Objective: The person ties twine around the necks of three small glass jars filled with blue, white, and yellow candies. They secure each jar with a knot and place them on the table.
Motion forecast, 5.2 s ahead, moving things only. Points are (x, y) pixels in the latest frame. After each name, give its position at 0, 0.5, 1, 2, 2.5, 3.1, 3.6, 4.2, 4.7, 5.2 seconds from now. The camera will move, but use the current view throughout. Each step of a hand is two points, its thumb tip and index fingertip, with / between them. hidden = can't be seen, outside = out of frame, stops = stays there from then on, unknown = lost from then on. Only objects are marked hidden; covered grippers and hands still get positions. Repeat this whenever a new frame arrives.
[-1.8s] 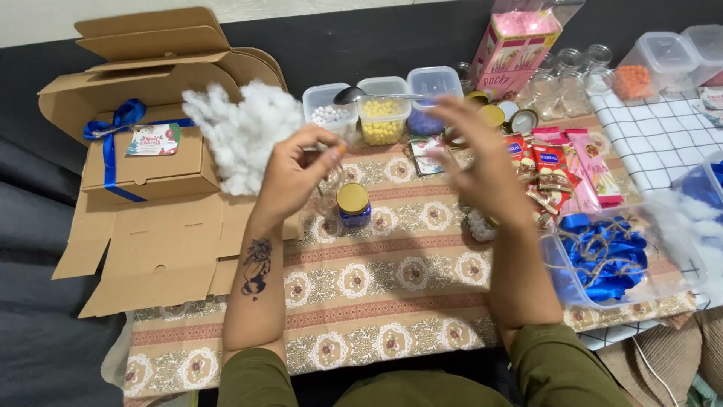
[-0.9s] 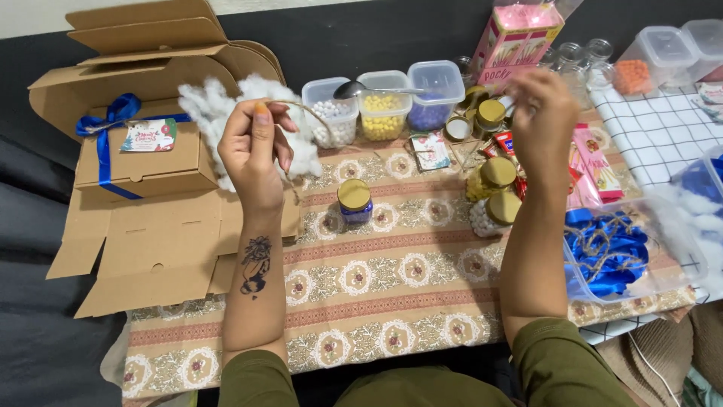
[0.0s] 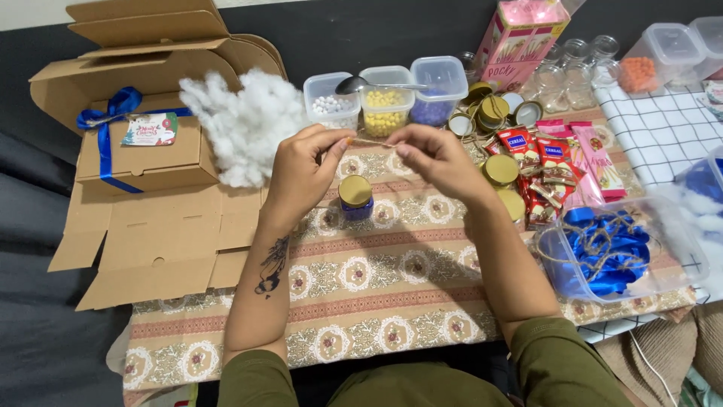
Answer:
piece of brown twine: (373, 141) (366, 174) (352, 192) (336, 196) (344, 184) (356, 177) (353, 172) (341, 165) stops
left hand: (346, 138)/(358, 131) (332, 197)/(341, 188) (340, 194)/(344, 187) (288, 198)/(287, 199) (308, 120)/(303, 123) (312, 98)/(310, 97) (337, 109)/(334, 102) (328, 112)/(329, 104) (338, 104)/(330, 96) (346, 95)/(335, 69)
right hand: (400, 152)/(388, 148) (375, 187)/(362, 180) (353, 201)/(371, 196) (371, 198)/(373, 188) (369, 193)/(374, 183) (419, 145)/(411, 137) (373, 112)/(367, 101) (362, 195)/(354, 165) (394, 81)/(382, 71) (367, 78)/(368, 76)

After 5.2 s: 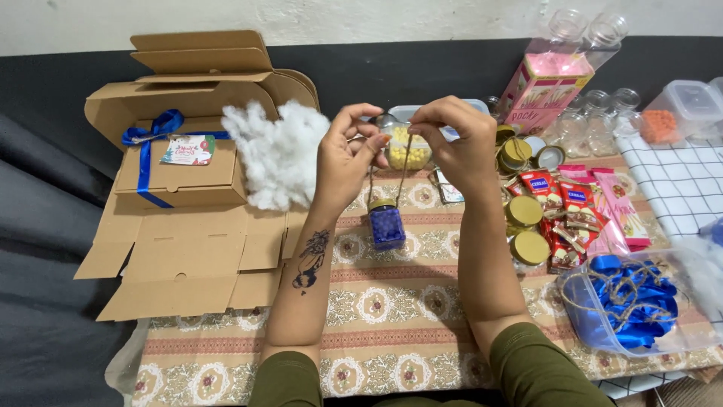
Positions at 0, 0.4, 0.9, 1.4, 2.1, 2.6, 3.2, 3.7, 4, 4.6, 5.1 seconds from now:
piece of brown twine: (371, 200) (371, 197) (373, 196) (374, 186) (390, 161) (389, 179) (385, 189) (376, 202) (376, 203) (372, 203) (369, 206)
left hand: (386, 134)/(377, 110) (388, 131)/(392, 130) (396, 139)/(401, 135) (390, 140)/(388, 136) (381, 138)/(380, 147) (330, 193)/(337, 183) (358, 214)/(360, 196) (362, 212)/(360, 216) (356, 212)/(357, 215) (369, 191)/(374, 198) (371, 189)/(374, 192)
right hand: (407, 120)/(410, 119) (395, 130)/(403, 132) (392, 133)/(397, 118) (396, 143)/(401, 146) (389, 133)/(385, 131) (452, 161)/(451, 159) (403, 189)/(388, 176) (390, 202)/(393, 201) (390, 203)/(393, 202) (380, 212)/(391, 206) (375, 212)/(387, 209)

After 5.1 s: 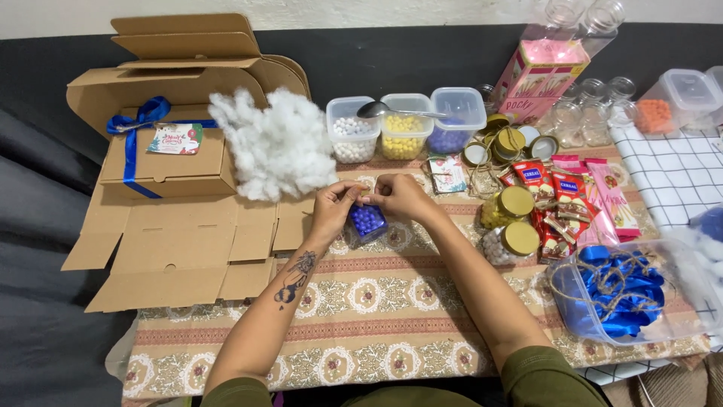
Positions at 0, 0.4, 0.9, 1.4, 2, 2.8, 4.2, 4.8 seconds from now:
left hand: (362, 183)/(365, 186) (352, 182)/(360, 186) (348, 186)/(360, 186) (366, 198)/(368, 192) (358, 188)/(363, 197) (364, 197)/(358, 193) (356, 198)/(355, 209) (341, 207)/(343, 205)
right hand: (366, 206)/(379, 203) (379, 191)/(384, 194) (371, 188)/(368, 189) (358, 193)/(354, 192) (360, 193)/(361, 188) (364, 201)/(370, 200) (362, 194)/(358, 190) (387, 190)/(390, 189)

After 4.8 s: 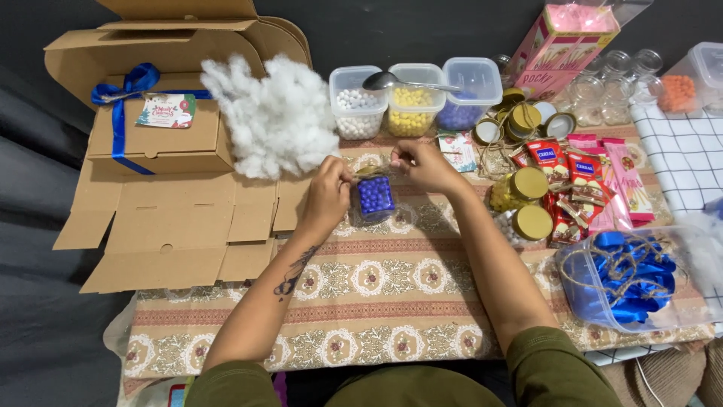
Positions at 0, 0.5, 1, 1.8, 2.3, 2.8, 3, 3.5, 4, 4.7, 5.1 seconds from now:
piece of brown twine: (368, 170) (366, 169) (361, 170) (356, 173) (359, 175) (349, 177) (349, 179) (352, 185) stops
left hand: (344, 186)/(346, 184) (362, 197)/(352, 178) (363, 195)/(365, 167) (350, 181)/(329, 158) (350, 187)/(334, 152) (343, 178)/(319, 149) (349, 180)/(334, 150) (348, 189)/(347, 162) (342, 189)/(346, 175) (338, 180)/(341, 174) (346, 187)/(345, 190)
right hand: (393, 168)/(396, 167) (382, 175)/(384, 173) (375, 163)/(376, 162) (382, 151)/(374, 150) (375, 155)/(376, 150) (356, 186)/(357, 164) (362, 173)/(358, 166) (355, 191)/(355, 170) (358, 184)/(354, 170) (370, 164)/(364, 158) (363, 170)/(361, 159)

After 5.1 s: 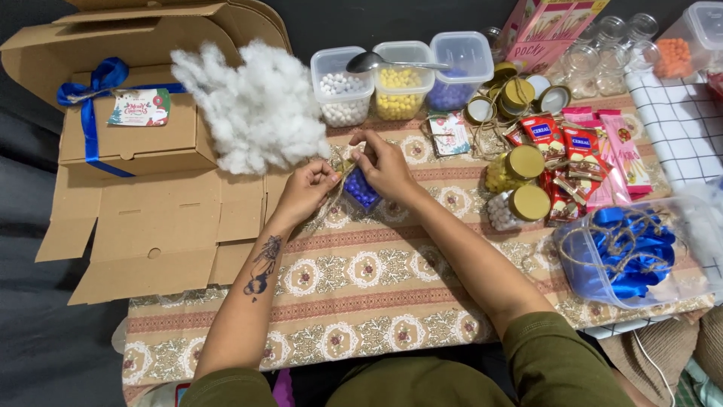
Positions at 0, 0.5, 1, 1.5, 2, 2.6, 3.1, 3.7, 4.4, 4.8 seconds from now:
gold-lidded jar of blue candies: (360, 188) (360, 187) (359, 189) (358, 188) (363, 187) (364, 186) (357, 192) (339, 185) (323, 169) (323, 170)
piece of brown twine: (342, 175) (342, 175) (340, 172) (338, 176) (343, 177) (347, 170) (346, 169) (325, 169) (302, 168) (305, 165)
left hand: (336, 178)/(336, 180) (333, 177)/(332, 184) (337, 182)/(331, 182) (327, 175)/(324, 181) (337, 186)/(337, 197) (341, 177)/(339, 171) (340, 176)/(340, 169) (330, 166)/(334, 165) (351, 196)/(359, 187) (353, 197)/(358, 190)
right hand: (352, 158)/(350, 147) (355, 162)/(357, 148) (344, 159)/(346, 160) (347, 160)/(345, 158) (354, 154)/(348, 146) (370, 189)/(356, 146) (360, 196)/(348, 156) (335, 193)/(341, 147) (461, 151)/(468, 147) (483, 131)/(493, 129)

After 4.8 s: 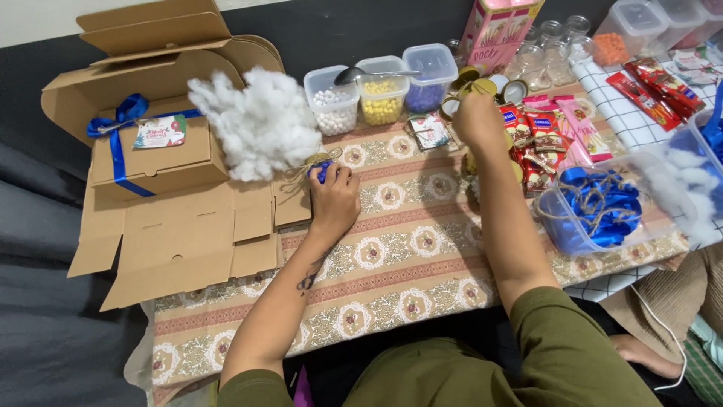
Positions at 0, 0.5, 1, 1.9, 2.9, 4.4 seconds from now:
piece of brown twine: hidden (436, 133) (398, 174) (389, 188) (447, 179) hidden
gold-lidded jar of white candies: (476, 193) (476, 193) (476, 193) (476, 193) (476, 193) (405, 196)
left hand: (350, 191)/(354, 184) (360, 182)/(363, 160) (390, 190)/(398, 183) (379, 194)/(384, 191) (325, 194)/(331, 186) (400, 218)/(394, 185)
right hand: (456, 124)/(465, 121) (462, 116)/(438, 111) (412, 166)/(403, 170) (482, 157)/(481, 128) (448, 167)/(438, 167) (414, 208)/(416, 183)

